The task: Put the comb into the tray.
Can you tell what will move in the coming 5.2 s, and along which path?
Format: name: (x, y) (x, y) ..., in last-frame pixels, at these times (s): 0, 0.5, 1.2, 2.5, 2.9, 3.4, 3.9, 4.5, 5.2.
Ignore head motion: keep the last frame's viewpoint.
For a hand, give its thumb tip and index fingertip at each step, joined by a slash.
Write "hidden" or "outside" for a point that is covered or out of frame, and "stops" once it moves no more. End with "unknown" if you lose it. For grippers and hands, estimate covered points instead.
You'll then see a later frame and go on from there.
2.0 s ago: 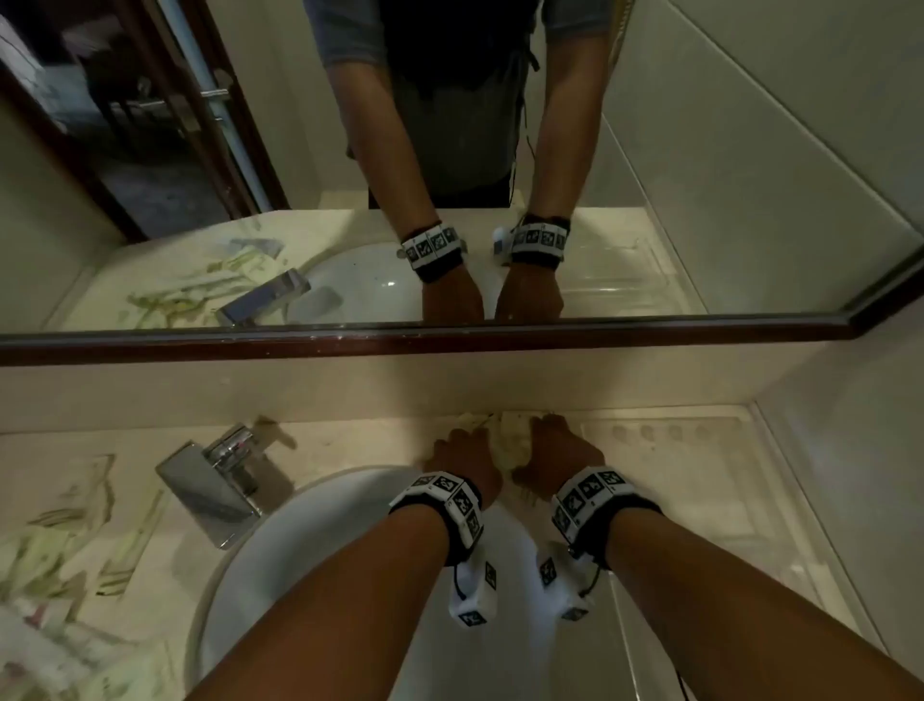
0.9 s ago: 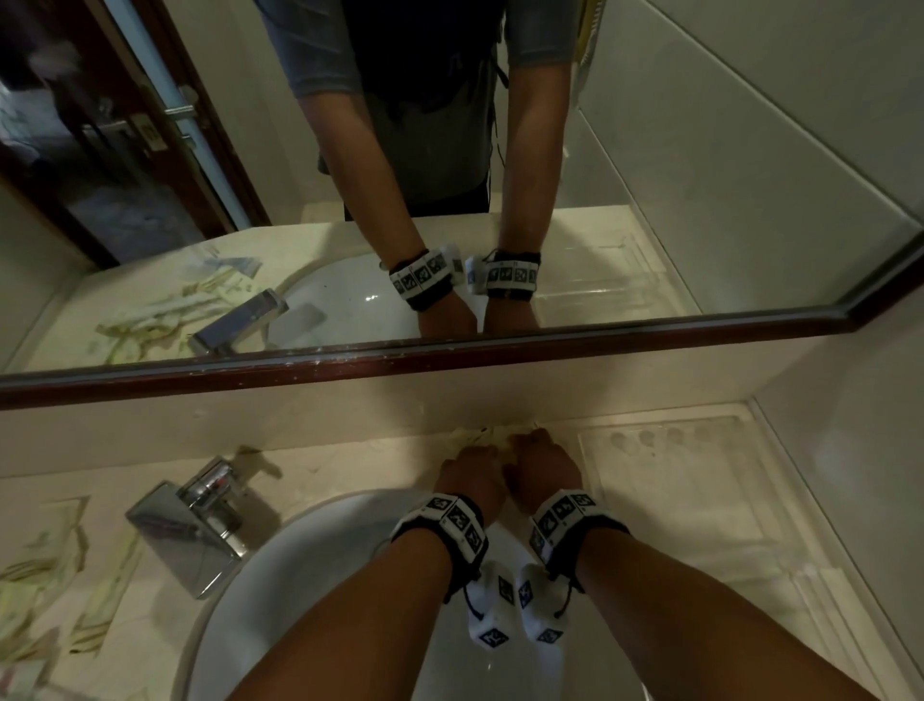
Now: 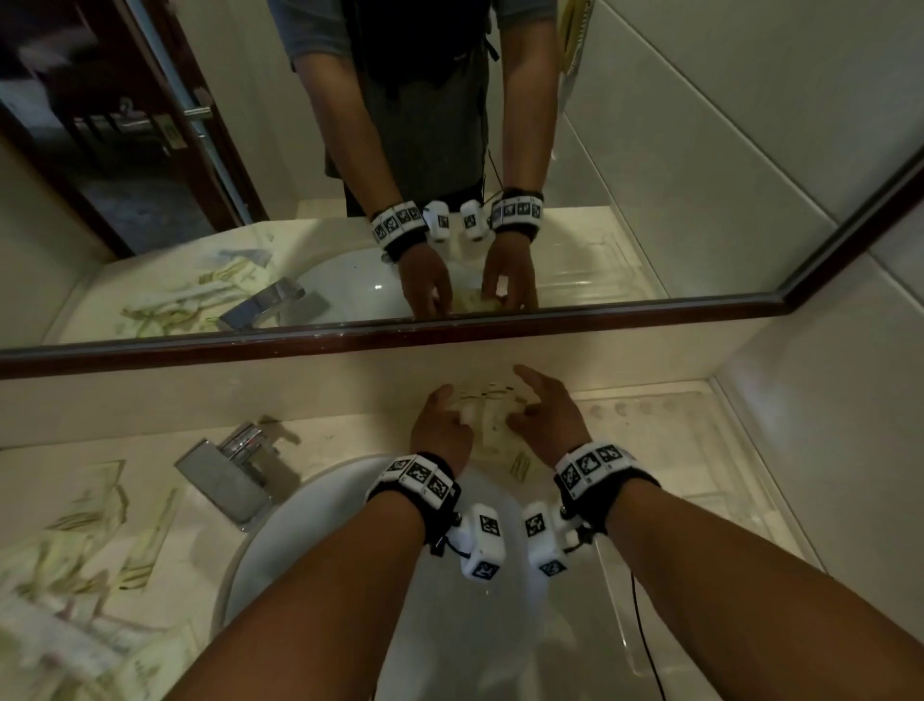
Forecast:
small pale yellow striped packets: (489, 403) (503, 402) (569, 449) (652, 580) (653, 562) (648, 554) (648, 544) stops
left hand: (460, 427)/(453, 389) (494, 424)/(480, 392) (547, 421)/(546, 431) (628, 579)/(615, 549) (646, 615)/(642, 588) (642, 597)/(629, 575) (645, 605)/(636, 560) (642, 618)/(629, 579) (635, 613)/(644, 580)
right hand: (512, 417)/(514, 368) (504, 410)/(522, 361) (569, 445)/(571, 436) (682, 563)/(673, 548) (666, 546)/(679, 533) (659, 570)/(663, 571) (678, 540)/(673, 552) (669, 552)/(668, 546) (653, 544)/(665, 547)

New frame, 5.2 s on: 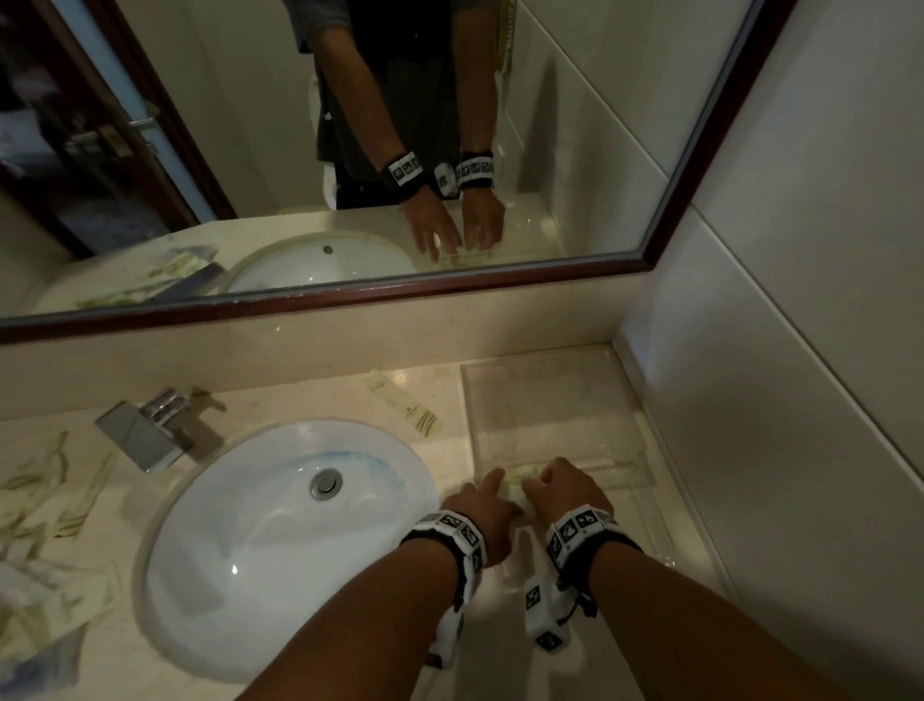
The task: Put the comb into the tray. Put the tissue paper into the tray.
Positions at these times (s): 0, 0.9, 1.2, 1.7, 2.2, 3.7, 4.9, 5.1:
bunch of pale yellow striped packets: (32, 480) (32, 480) (32, 480) (32, 480) (42, 495) (74, 495) outside outside
left hand: (501, 538)/(519, 513) (31, 604)/(20, 558) outside outside outside (22, 509)/outside outside outside
right hand: (526, 480)/(542, 484) (108, 527)/(100, 455) outside outside outside outside outside outside

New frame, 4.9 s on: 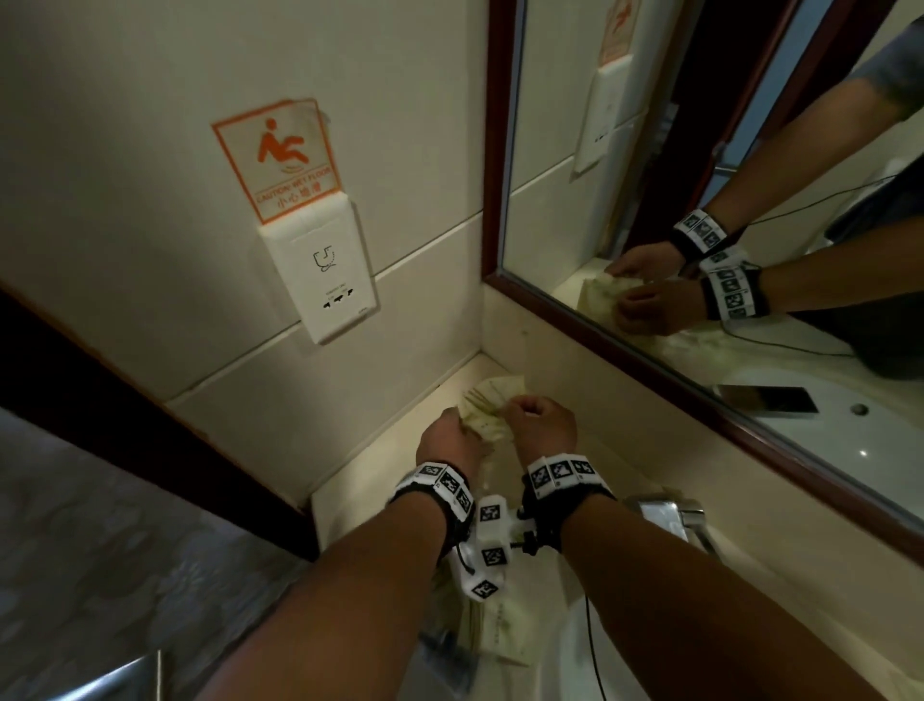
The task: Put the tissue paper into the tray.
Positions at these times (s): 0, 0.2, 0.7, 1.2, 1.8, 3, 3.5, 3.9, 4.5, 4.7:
bunch of pale yellow striped packets: (492, 405) (492, 413) (502, 430) (524, 455) (575, 568) outside outside outside outside outside
left hand: (467, 425)/(467, 430) (465, 428)/(470, 434) (483, 455)/(483, 464) (505, 503)/(519, 501) (561, 616)/(553, 608) outside outside outside outside outside
right hand: (508, 406)/(506, 408) (510, 418)/(504, 420) (521, 450)/(519, 463) (542, 504)/(553, 523) (603, 624)/(618, 642) outside outside outside outside outside

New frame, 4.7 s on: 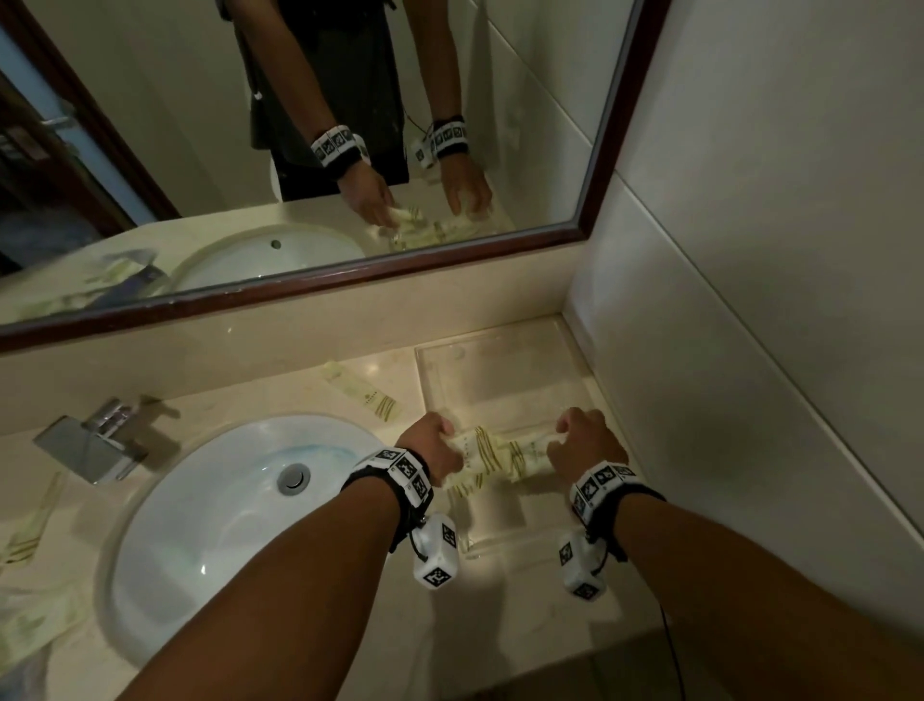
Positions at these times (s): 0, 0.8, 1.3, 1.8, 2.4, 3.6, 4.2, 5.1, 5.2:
bunch of pale yellow striped packets: (500, 452) (511, 444) (515, 440) (531, 422) (530, 423) (544, 435) (539, 432) (521, 439) (519, 438)
left hand: (459, 464)/(452, 438) (457, 442)/(482, 423) (485, 436)/(496, 426) (496, 427)/(507, 401) (511, 437)/(511, 414) (525, 481)/(530, 456) (533, 483)/(528, 442) (516, 490)/(507, 464) (516, 494)/(507, 467)
right hand: (553, 446)/(558, 435) (542, 474)/(552, 486) (522, 411)/(528, 443) (520, 417)/(530, 411) (538, 425)/(535, 403) (567, 454)/(562, 446) (559, 429)/(567, 437) (521, 468)/(525, 454) (524, 469)/(525, 453)

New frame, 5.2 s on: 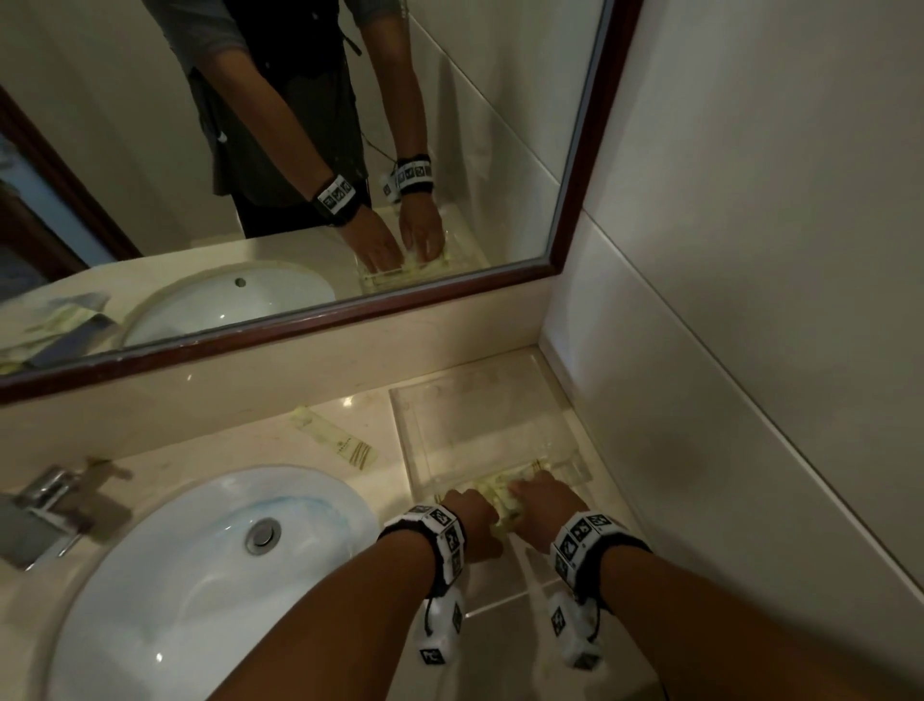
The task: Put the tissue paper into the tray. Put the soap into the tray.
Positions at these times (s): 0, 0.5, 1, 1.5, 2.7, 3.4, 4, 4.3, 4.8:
bunch of pale yellow striped packets: (502, 491) (473, 512) stops
left hand: (502, 543)/(491, 512) (460, 530)/(452, 508) (418, 535)/(409, 500) (131, 665)/(129, 627) outside outside outside outside outside
right hand: (508, 515)/(509, 497) (523, 502)/(522, 479) (481, 490)/(480, 451) (238, 581)/(237, 529) outside outside outside outside outside

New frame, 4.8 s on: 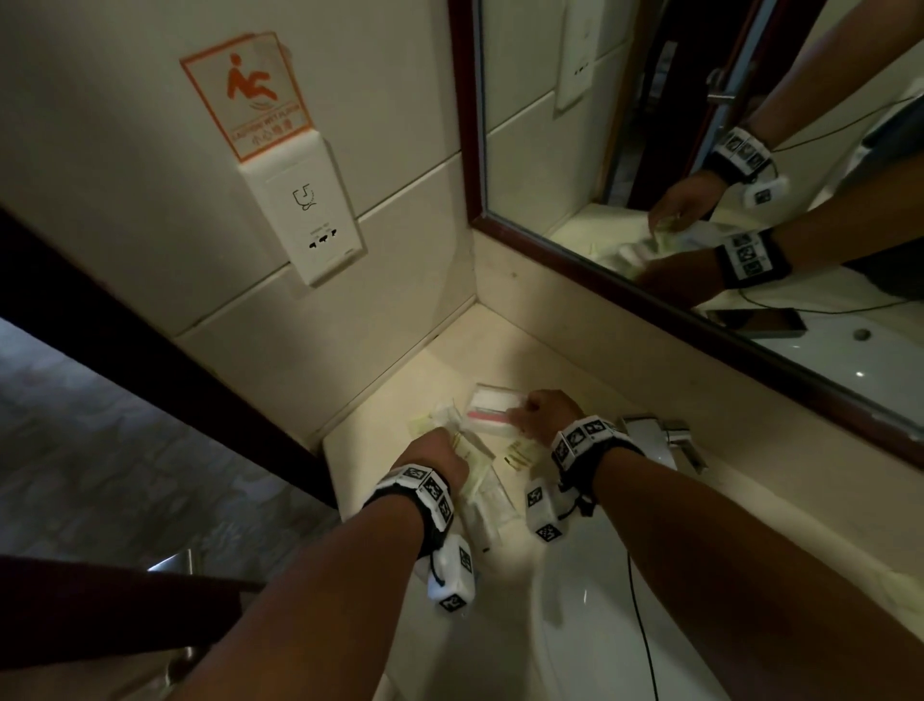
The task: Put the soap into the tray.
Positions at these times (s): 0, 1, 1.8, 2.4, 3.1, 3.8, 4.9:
white packet with pink stripe: (494, 408) (479, 401) (479, 420) (488, 478) (516, 527) outside outside
left hand: (453, 453)/(450, 447) (482, 434)/(475, 433) (486, 452)/(482, 444) (503, 481)/(488, 499) (529, 552)/(503, 508) outside/(559, 666) outside
right hand: (507, 413)/(521, 423) (502, 412)/(501, 426) (492, 432)/(491, 422) (486, 461)/(489, 452) (526, 544)/(524, 500) outside/(565, 656) outside

